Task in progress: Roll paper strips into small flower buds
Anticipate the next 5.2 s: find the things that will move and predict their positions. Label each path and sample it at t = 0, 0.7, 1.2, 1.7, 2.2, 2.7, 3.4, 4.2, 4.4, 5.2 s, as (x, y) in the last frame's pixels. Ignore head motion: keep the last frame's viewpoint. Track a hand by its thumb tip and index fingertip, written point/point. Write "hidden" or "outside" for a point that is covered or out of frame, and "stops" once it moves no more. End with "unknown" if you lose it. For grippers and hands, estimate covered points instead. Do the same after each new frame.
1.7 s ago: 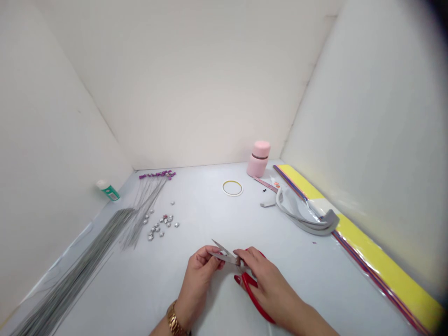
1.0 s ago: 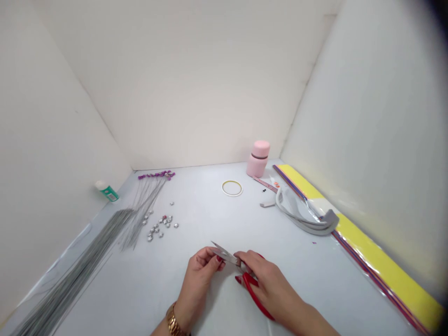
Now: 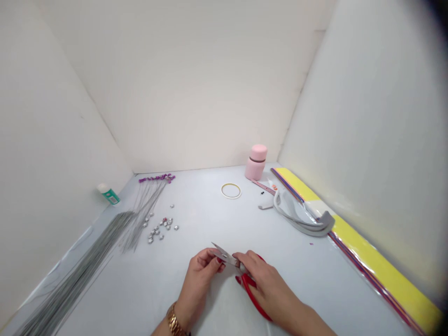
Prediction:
red-handled scissors: (246, 272) (246, 272) (299, 244) (289, 242) stops
small folded silver paper bud: (223, 259) (224, 258) (225, 259) (226, 261) (229, 263) (229, 265) (231, 265) (232, 269) (232, 273) (230, 270)
left hand: (223, 256)/(225, 261) (223, 258)/(226, 260) (222, 255)/(224, 258) (225, 261)/(226, 263) (228, 260)/(231, 264) (229, 261)/(227, 261) (227, 262)/(229, 257) (230, 275)/(236, 276) (232, 277)/(238, 283) (228, 276)/(232, 288)
right hand: (244, 277)/(233, 263) (241, 278)/(231, 265) (301, 250)/(296, 233) (231, 264)/(225, 271) (231, 261)/(233, 273) (234, 263)/(233, 265) (232, 258)/(235, 267) (233, 262)/(235, 282) (233, 264)/(234, 285) (233, 261)/(238, 281)

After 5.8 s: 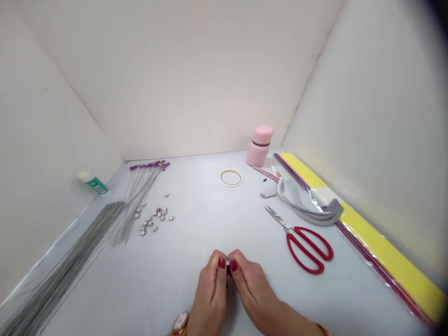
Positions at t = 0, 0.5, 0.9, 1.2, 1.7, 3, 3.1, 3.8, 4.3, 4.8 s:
left hand: (225, 259)/(228, 279) (226, 264)/(232, 280) (225, 262)/(230, 279) (223, 258)/(227, 277) (225, 261)/(230, 278) (223, 262)/(225, 283) (223, 263)/(225, 282) (220, 255)/(224, 273) (221, 253)/(226, 266) (221, 252)/(229, 270)
right hand: (229, 261)/(230, 278) (231, 260)/(233, 278) (230, 258)/(232, 276) (230, 259)/(231, 277) (230, 259)/(232, 277) (230, 263)/(233, 282) (230, 264)/(234, 284) (231, 258)/(229, 271) (233, 264)/(224, 267) (229, 259)/(227, 263)

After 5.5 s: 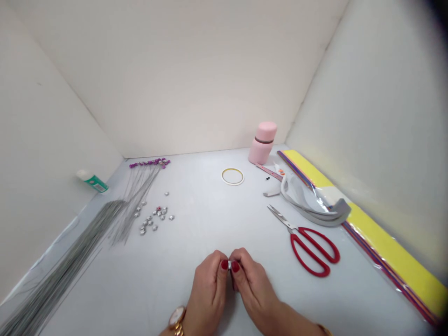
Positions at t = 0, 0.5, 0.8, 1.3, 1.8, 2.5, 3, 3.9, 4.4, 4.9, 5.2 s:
small folded silver paper bud: (230, 264) (230, 266) (228, 260) (229, 260) (228, 262) (227, 265) (229, 263) (233, 267) (235, 272) (234, 273) (233, 266)
left hand: (225, 261)/(229, 280) (225, 266)/(227, 286) (225, 262)/(229, 281) (225, 261)/(230, 280) (221, 260)/(228, 277) (225, 260)/(230, 281) (225, 260)/(228, 282) (230, 268)/(232, 285) stops
right hand: (234, 262)/(231, 274) (234, 266)/(234, 285) (232, 260)/(234, 279) (232, 258)/(232, 277) (234, 259)/(232, 278) (230, 260)/(233, 282) (232, 258)/(235, 279) (236, 262)/(240, 282) (238, 267)/(242, 286) (237, 267)/(242, 289) (239, 262)/(237, 278)

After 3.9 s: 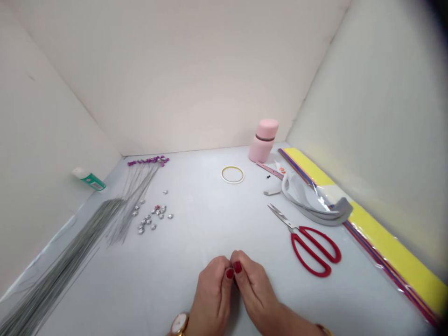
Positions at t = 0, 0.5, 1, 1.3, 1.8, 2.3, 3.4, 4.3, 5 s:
small folded silver paper bud: (232, 268) (235, 273) (234, 274) (232, 267) (234, 272) (235, 281) (230, 267) (232, 268) (234, 277)
left hand: (229, 269)/(232, 286) (231, 274)/(228, 290) (232, 273)/(231, 290) (230, 271)/(229, 279) (229, 272)/(233, 289) (230, 277)/(229, 298) (225, 264)/(232, 279) (229, 271)/(232, 281) (235, 281)/(231, 293)
right hand: (236, 263)/(240, 284) (238, 268)/(242, 288) (237, 269)/(242, 290) (239, 263)/(237, 279) (237, 268)/(238, 286) (239, 276)/(242, 295) (235, 269)/(234, 279) (237, 265)/(230, 272) (240, 273)/(235, 278)

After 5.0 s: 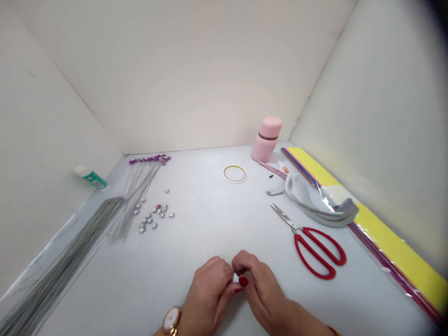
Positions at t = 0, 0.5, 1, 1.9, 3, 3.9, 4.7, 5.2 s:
small folded silver paper bud: (236, 278) (239, 287) (238, 274) (233, 264) hidden (236, 274) (237, 270) (242, 282)
left hand: (236, 283)/(233, 294) (239, 289)/(234, 304) (233, 275)/(238, 289) (232, 271)/(238, 263) (228, 261)/(235, 269) (230, 272)/(241, 282) (232, 271)/(241, 278) (239, 291)/(250, 284)
right hand: (242, 274)/(237, 279) (244, 285)/(244, 300) (243, 265)/(241, 281) (237, 255)/(238, 273) (233, 258)/(227, 257) (236, 275)/(235, 280) (241, 268)/(235, 283) (244, 267)/(243, 284)

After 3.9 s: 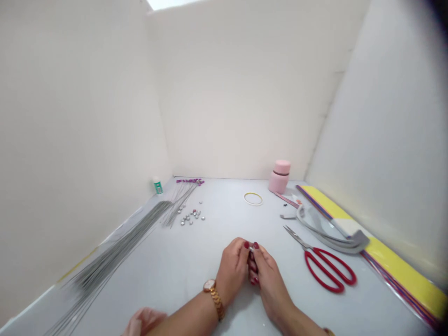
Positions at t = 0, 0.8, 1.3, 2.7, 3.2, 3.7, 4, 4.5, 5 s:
small folded silver paper bud: (251, 248) (252, 247) (255, 252) (255, 255) (253, 258) stops
left hand: (247, 244)/(254, 257) (248, 245)/(254, 254) (252, 256)/(260, 251) (251, 255)/(255, 259) (247, 259)/(246, 273) (246, 257)/(248, 269) (248, 260)/(247, 273) (246, 261)/(249, 273) (246, 258)/(251, 269)
right hand: (251, 245)/(250, 256) (255, 242)/(250, 257) (257, 242)/(256, 258) (256, 249)/(257, 267) (256, 255)/(259, 273) (256, 254)/(258, 271) (256, 256)/(256, 273) (258, 257)/(258, 272) (257, 258)/(250, 256)

